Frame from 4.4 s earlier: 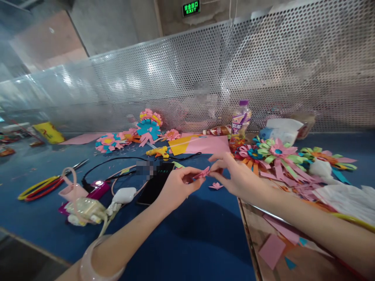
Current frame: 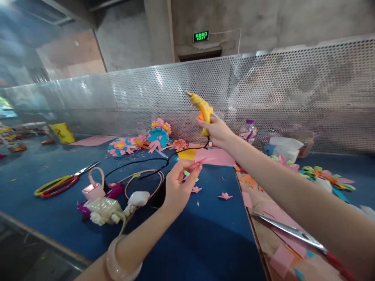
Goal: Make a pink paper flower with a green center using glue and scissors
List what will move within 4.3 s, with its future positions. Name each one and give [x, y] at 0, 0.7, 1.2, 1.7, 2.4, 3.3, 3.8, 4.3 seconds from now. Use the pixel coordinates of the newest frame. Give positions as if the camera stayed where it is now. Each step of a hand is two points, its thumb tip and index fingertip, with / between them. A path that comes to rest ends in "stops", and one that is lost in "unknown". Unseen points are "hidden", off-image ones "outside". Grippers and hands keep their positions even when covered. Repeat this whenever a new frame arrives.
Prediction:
pink folded paper flower: [196, 165] [189, 156] [186, 157] [199, 162] [215, 178] [218, 181] stops
yellow hot glue gun: [203, 109] [254, 93] [289, 130] [323, 165] [286, 191] [290, 196] [290, 197] [293, 199]
left hand: [199, 169]/[196, 170] [191, 160]/[190, 160] [190, 159]/[188, 160] [202, 166]/[202, 166] [214, 182]/[215, 179] [213, 187]/[219, 185] [214, 186]/[218, 185] [212, 189]/[213, 188]
right hand: [196, 120]/[198, 124] [241, 117]/[237, 115] unknown

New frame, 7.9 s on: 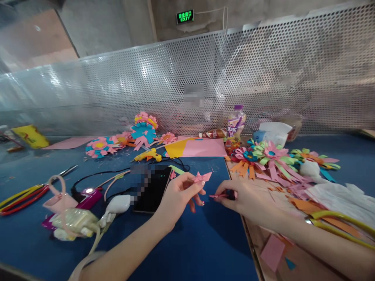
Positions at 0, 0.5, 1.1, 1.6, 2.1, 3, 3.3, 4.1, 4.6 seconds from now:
pink folded paper flower: [203, 178] [206, 184] [204, 178] [203, 176] [208, 182] [211, 185] [212, 185] [208, 181] [209, 182]
small pink folded petal: [216, 197] [217, 196] [213, 190] [215, 188] [225, 186] [221, 184] [220, 183] [216, 180] [216, 182]
left hand: [204, 182]/[201, 187] [209, 187]/[205, 191] [205, 183]/[202, 186] [205, 182]/[203, 183] [210, 188]/[208, 186] [217, 192]/[213, 193] [216, 190]/[213, 192] [210, 185]/[208, 190] [210, 187]/[209, 192]
right hand: [220, 198]/[218, 200] [219, 197]/[217, 201] [217, 193]/[215, 196] [220, 193]/[216, 193] [229, 182]/[234, 167] [228, 181]/[236, 167] [226, 181]/[234, 165] [217, 186]/[218, 171] [222, 184]/[220, 193]

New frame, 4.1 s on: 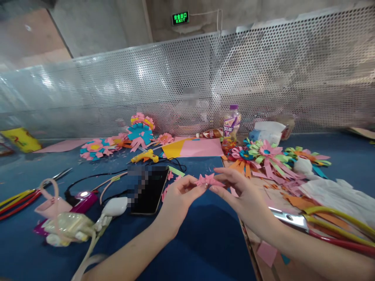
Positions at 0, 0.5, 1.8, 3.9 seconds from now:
pink folded paper flower: [205, 181] [206, 182] [208, 184] [213, 239]
left hand: [206, 185]/[205, 190] [207, 187]/[206, 191] [212, 190]/[210, 192] [211, 247]/[219, 229]
right hand: [214, 186]/[215, 171] [218, 184]/[217, 193] [215, 188]/[214, 187] unknown

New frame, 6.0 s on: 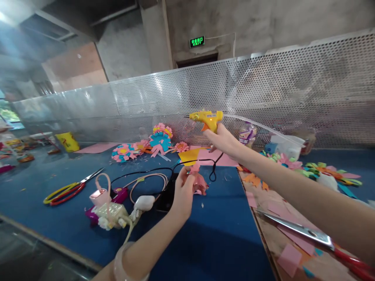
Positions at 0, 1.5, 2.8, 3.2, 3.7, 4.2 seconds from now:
yellow hot glue gun: [208, 120] [245, 170] [246, 171] [247, 171] stops
right hand: [205, 131]/[205, 129] [232, 179]/[229, 178] [238, 185]/[234, 183] [240, 185]/[236, 187] [240, 187]/[237, 187] [242, 187]/[241, 190]

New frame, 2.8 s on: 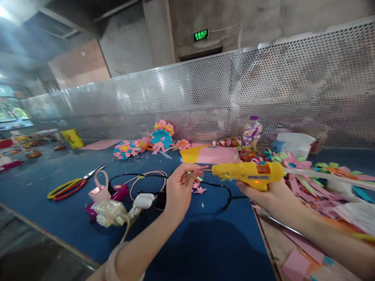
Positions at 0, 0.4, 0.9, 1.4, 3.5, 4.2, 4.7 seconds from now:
pink folded paper flower: [200, 169] [201, 168] [201, 167] [199, 166] [178, 153] [182, 154] [189, 164]
yellow hot glue gun: [250, 173] [251, 173] [252, 174] [253, 176] [186, 160] [190, 156] [190, 156]
small pink folded petal: hidden hidden hidden hidden [195, 186] [199, 182] [196, 178]
left hand: [199, 169]/[200, 170] [199, 169]/[201, 169] [198, 170]/[201, 170] [197, 169]/[200, 170] [178, 157]/[179, 155] [183, 158]/[182, 157] [192, 163]/[190, 166]
right hand: [241, 186]/[236, 184] [242, 186]/[238, 188] [243, 188]/[240, 188] [244, 189]/[243, 191] [186, 154]/[186, 149] [202, 185]/[197, 185] [203, 181]/[203, 179]

